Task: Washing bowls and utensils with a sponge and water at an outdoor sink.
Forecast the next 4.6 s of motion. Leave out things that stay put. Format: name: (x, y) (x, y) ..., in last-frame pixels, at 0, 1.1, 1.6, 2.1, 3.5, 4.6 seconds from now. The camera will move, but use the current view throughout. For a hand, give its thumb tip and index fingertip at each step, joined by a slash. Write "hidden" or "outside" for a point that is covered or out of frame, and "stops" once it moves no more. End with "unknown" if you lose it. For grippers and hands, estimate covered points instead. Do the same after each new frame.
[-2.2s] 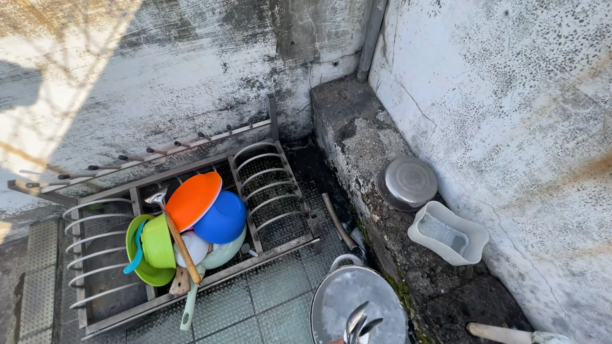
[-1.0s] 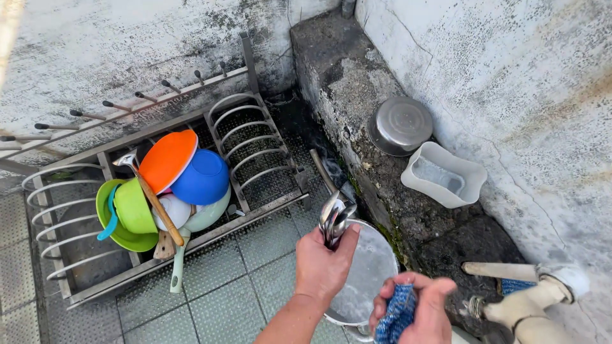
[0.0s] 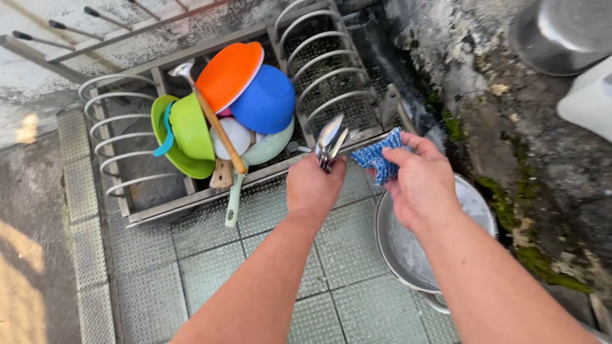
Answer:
bunch of spoons and utensils: (330, 146) (290, 143) (307, 142) (317, 137) (409, 144) outside
blue knitted sponge: (380, 157) (320, 137) (335, 149) (336, 153) (475, 227) (577, 320)
left hand: (343, 159)/(329, 165) (295, 160)/(288, 155) (304, 153)/(298, 153) (307, 154)/(301, 146) (419, 161)/(417, 135) outside
right hand: (388, 148)/(396, 131) (323, 127)/(331, 120) (338, 138)/(344, 132) (339, 144)/(345, 138) (487, 190)/(459, 206) (605, 284)/(542, 282)

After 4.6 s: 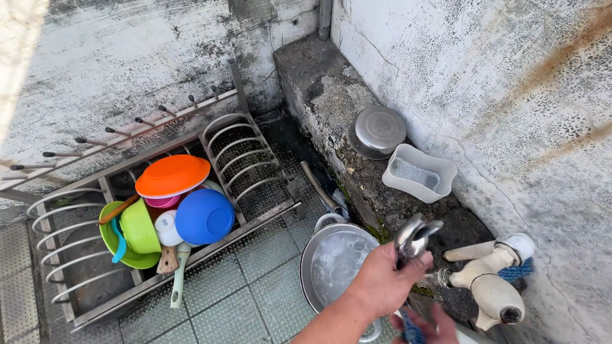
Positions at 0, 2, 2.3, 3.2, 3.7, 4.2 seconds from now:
bunch of spoons and utensils: (412, 241) (391, 297) (396, 313) (368, 298) (409, 307) hidden
blue knitted sponge: (412, 330) outside outside outside (474, 329) hidden
left hand: (431, 264)/(429, 266) (406, 316)/(406, 321) (412, 330)/(409, 338) (376, 321)/(375, 324) outside/(397, 295) unknown
right hand: (422, 300)/(391, 308) outside outside unknown

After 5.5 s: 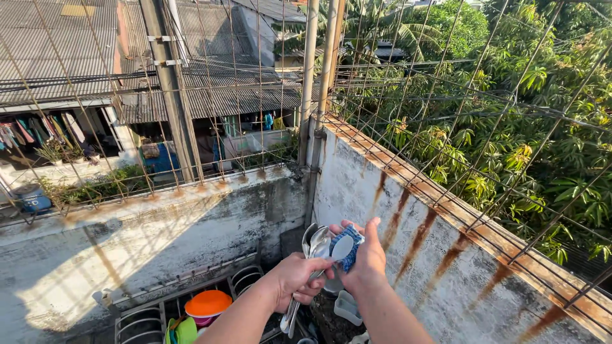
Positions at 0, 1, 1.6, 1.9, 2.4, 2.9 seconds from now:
bunch of spoons and utensils: (318, 252) (308, 233) (299, 224) (306, 244) (317, 294) outside
blue knitted sponge: (348, 247) (336, 250) (328, 282) (326, 265) hidden hidden
left hand: (328, 264)/(326, 279) (332, 244)/(323, 253) (311, 230)/(313, 241) (318, 248)/(319, 257) (325, 295)/(321, 302) outside
right hand: (363, 223)/(346, 227) (330, 244)/(337, 245) (319, 271)/(317, 280) (327, 248)/(321, 250) (342, 296)/(344, 308) outside

